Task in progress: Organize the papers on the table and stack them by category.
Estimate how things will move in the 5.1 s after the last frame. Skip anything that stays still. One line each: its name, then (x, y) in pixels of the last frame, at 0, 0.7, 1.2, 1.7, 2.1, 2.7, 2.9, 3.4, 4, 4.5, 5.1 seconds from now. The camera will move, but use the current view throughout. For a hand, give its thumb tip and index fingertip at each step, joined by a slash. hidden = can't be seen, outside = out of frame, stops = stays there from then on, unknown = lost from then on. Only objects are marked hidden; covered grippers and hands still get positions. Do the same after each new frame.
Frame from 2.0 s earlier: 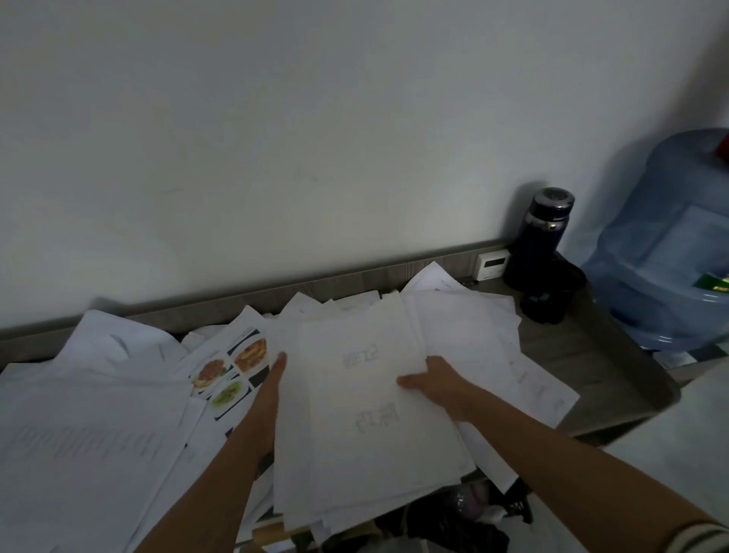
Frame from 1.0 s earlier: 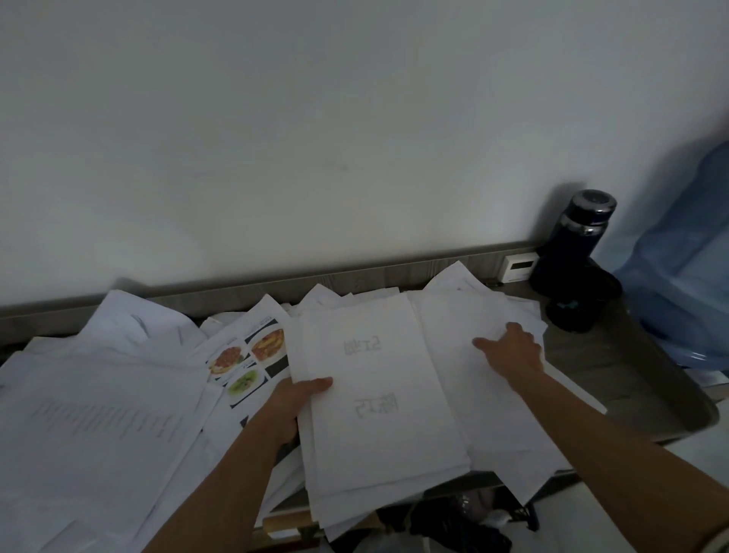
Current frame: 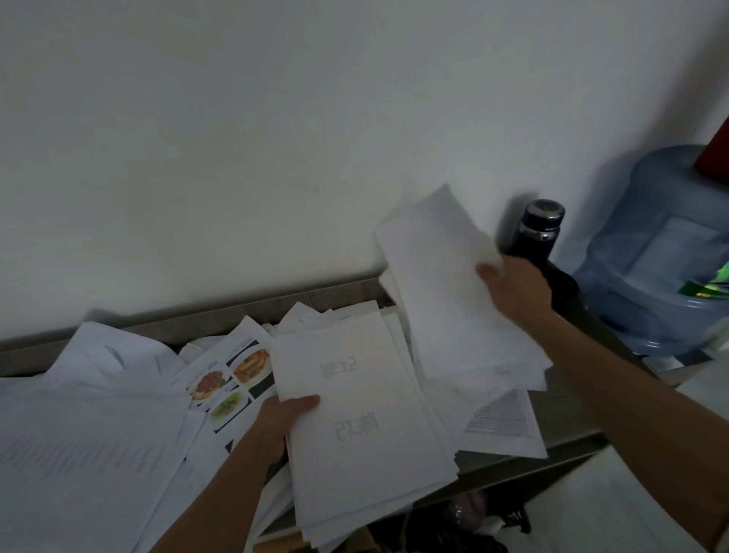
stack of white papers: (359, 422) (360, 453) (363, 431) (356, 427) (357, 426) (364, 440) (363, 426) (361, 424) (363, 424) (370, 458) (358, 422)
blank white sheets: (456, 291) (388, 373) (361, 393) (351, 404) (351, 406) hidden hidden hidden hidden hidden hidden
table of contents sheet: hidden (447, 333) (447, 333) (435, 324) (427, 298) (364, 369) (354, 396) (362, 404) (363, 405) (346, 439) hidden
densely printed text sheets: (503, 422) (503, 422) (503, 422) (503, 422) (503, 422) (503, 422) (503, 422) (457, 357) (456, 347) (402, 291) (339, 393)
sheet with two word columns: hidden hidden hidden (441, 398) (439, 395) (444, 401) (446, 403) (450, 408) (453, 406) (445, 408) (434, 411)
left hand: (323, 403)/(313, 399) (302, 368)/(299, 374) (318, 382)/(311, 386) (307, 401)/(298, 397) (309, 404)/(304, 400) (281, 363)/(290, 373) (316, 396)/(306, 391) (316, 401)/(307, 392) (317, 401)/(307, 394) (307, 382)/(306, 385) (302, 390)/(300, 385)
right hand: (481, 263)/(488, 268) (419, 347)/(425, 339) (386, 347)/(386, 339) (464, 323)/(478, 329) (452, 306)/(455, 316) (390, 340)/(392, 346) (396, 344)/(402, 337) (462, 344)/(468, 350) (466, 338)/(475, 334) (428, 261)/(432, 260) (417, 382)/(421, 382)

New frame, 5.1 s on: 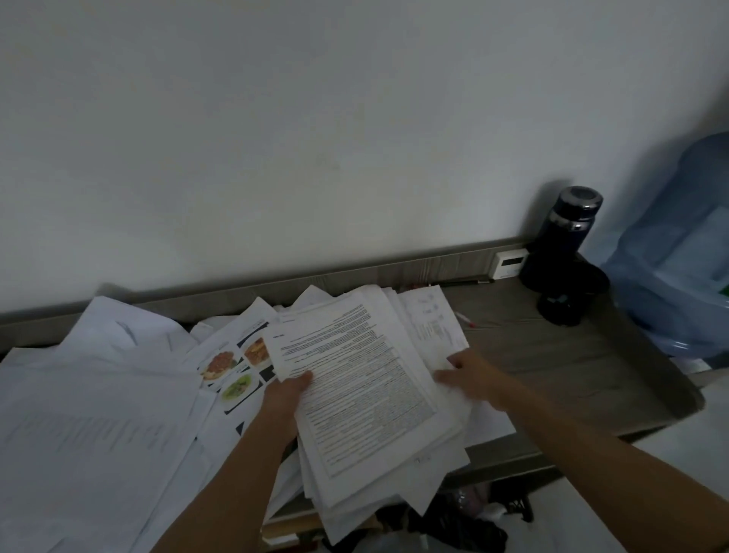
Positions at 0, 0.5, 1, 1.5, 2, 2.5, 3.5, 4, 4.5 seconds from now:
stack of white papers: (370, 410) (368, 408) (367, 404) (373, 393) (372, 282) (373, 317) (383, 317) (501, 349) (543, 357)
densely printed text sheets: (359, 388) (360, 395) (342, 398) hidden hidden hidden hidden hidden hidden
sheet with two word columns: (450, 405) (458, 261) (402, 361) (373, 386) (372, 294) (375, 324) (385, 323) (501, 349) (543, 357)
left hand: (314, 375)/(311, 370) (315, 381)/(313, 373) (275, 349)/(306, 351) (323, 367)/(325, 365) (331, 308)/(324, 282) (331, 316)/(321, 279) (358, 365)/(348, 341) (464, 338)/(458, 328) (474, 356)/(479, 324)
right hand: (433, 374)/(437, 374) (517, 222)/(525, 246) (413, 356)/(421, 359) (419, 334)/(432, 328) (431, 275)/(434, 240) (413, 293)/(404, 264) (412, 372)/(408, 334) (537, 339)/(532, 325) (571, 335)/(572, 318)

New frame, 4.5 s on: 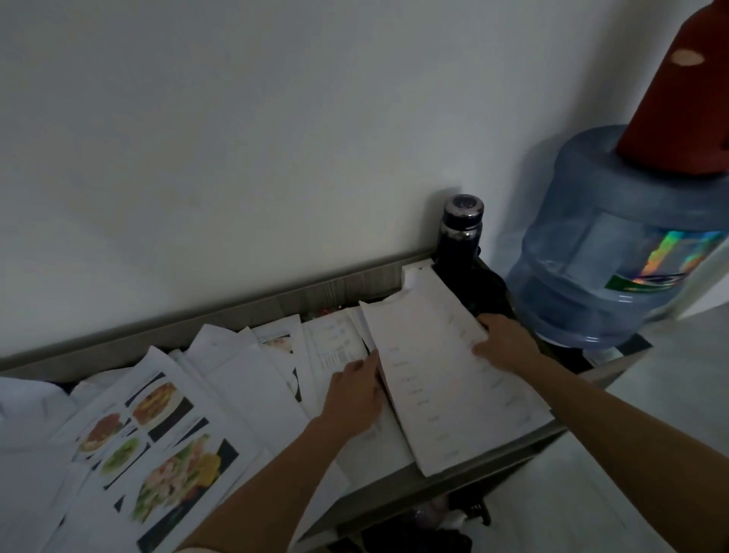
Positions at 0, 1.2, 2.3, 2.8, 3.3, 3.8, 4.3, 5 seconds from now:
stack of white papers: (450, 371) (361, 412) stops
sheet with two word columns: (450, 371) (361, 412) stops
food photo sheets: (154, 456) (175, 454) (209, 414) hidden hidden hidden hidden hidden
bundle of printed papers: (29, 502) (29, 502) (218, 448) (274, 421) (314, 415) (297, 430) (261, 324) (233, 395)
left hand: (374, 383)/(379, 346) (125, 478)/(122, 447) (55, 529)/(54, 491) (76, 508)/(78, 475) (122, 494)/(120, 472) (140, 481)/(148, 455) (42, 429)/(31, 371) (58, 471)/(78, 444)
right hand: (472, 346)/(475, 326) (275, 397)/(306, 368) (182, 419)/(188, 413) (199, 441)/(227, 415) (245, 429)/(267, 404) (227, 442)/(232, 379) (190, 400)/(187, 371) (204, 378)/(220, 374)

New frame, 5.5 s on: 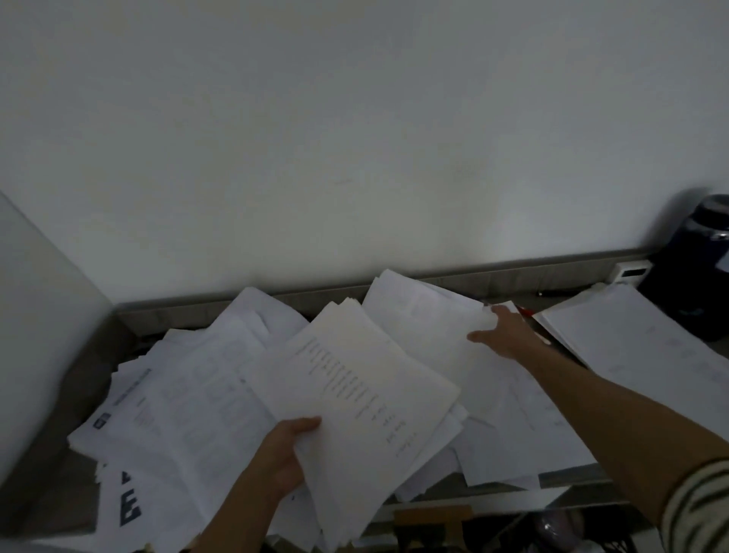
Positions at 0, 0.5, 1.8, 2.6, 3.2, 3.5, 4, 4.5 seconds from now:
bundle of printed papers: (355, 410) (360, 401) (359, 423) (408, 401) (419, 396) (417, 390) (386, 431) (395, 440)
printed form sheet: hidden hidden (425, 338) (519, 340) (560, 344) (543, 363) (521, 309) (410, 437)
left hand: (322, 425)/(329, 419) (332, 420)/(342, 415) (317, 428)/(298, 390) (370, 418)/(373, 406) (384, 419)/(390, 405) (379, 401)/(384, 389) (353, 409)/(337, 361) (334, 373)/(335, 390)
right hand: (464, 336)/(493, 310) (456, 337)/(463, 328) (427, 363)/(434, 359) (521, 400)/(515, 392) (536, 399)/(521, 397) (556, 381)/(545, 390) (559, 265)/(556, 264) (470, 363)/(484, 354)

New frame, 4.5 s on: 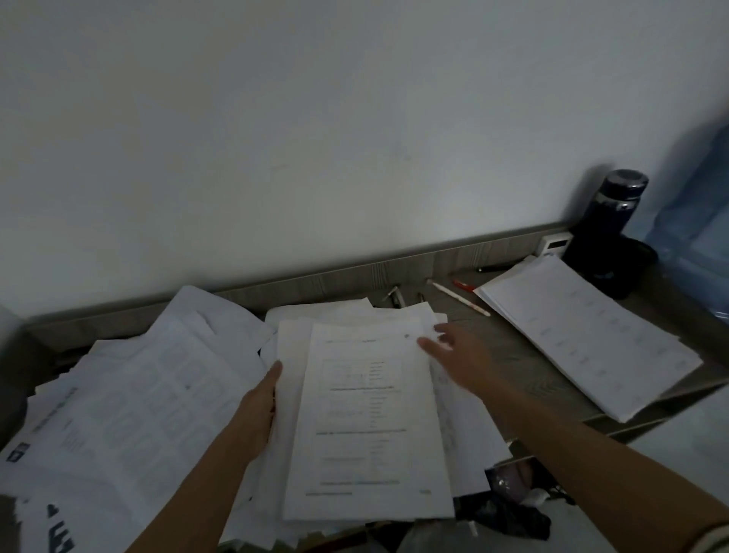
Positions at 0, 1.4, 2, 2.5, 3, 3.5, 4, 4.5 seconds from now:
stack of white papers: (587, 333) (587, 333) (587, 333) (587, 333) (587, 333) (587, 333) (587, 333) (708, 371)
bundle of printed papers: (353, 424) (370, 394) (343, 289) (343, 319) (366, 283) (550, 311) (594, 325) (600, 329)
left hand: (286, 366)/(290, 383) (328, 367)/(336, 369) (305, 312)/(301, 278) (312, 331)/(303, 302) (344, 327)/(334, 308) (497, 330)/(498, 328) (548, 342)/(549, 336) (532, 331)/(531, 324)
right hand: (418, 341)/(432, 331) (406, 365)/(401, 365) (398, 289)/(388, 268) (381, 329)/(376, 306) (401, 319)/(400, 306) (579, 298)/(577, 293) (613, 312)/(615, 299) (613, 320)/(610, 307)

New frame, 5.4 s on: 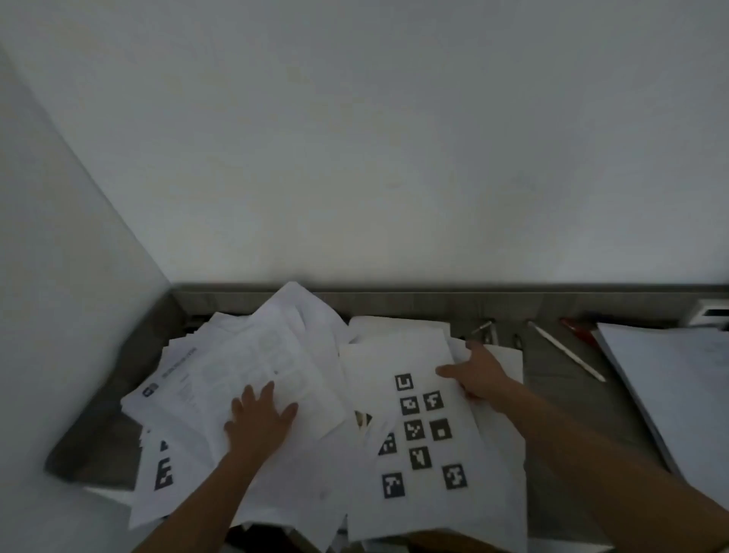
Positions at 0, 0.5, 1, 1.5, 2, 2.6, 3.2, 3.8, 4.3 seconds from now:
sheet with faint picture grid: (271, 385) (308, 390) hidden hidden hidden hidden hidden hidden hidden
papers with black square markers: (412, 431) (388, 295) (321, 388) (294, 384) (198, 423) (231, 414) (243, 416) (288, 391) (240, 380)
left hand: (294, 400)/(269, 380) (307, 403)/(292, 381) (233, 389)/(235, 392) (244, 390)/(232, 385) (149, 432)/(143, 434) (194, 406)/(180, 383) (197, 397)/(183, 392) (262, 396)/(264, 385) (225, 370)/(241, 349)
right hand: (435, 368)/(465, 345) (416, 234)/(422, 236) (338, 325)/(351, 318) (299, 333)/(305, 331) (237, 363)/(267, 353) (275, 374)/(283, 368) (261, 391)/(272, 381) (324, 353)/(331, 348) (294, 346)/(313, 344)

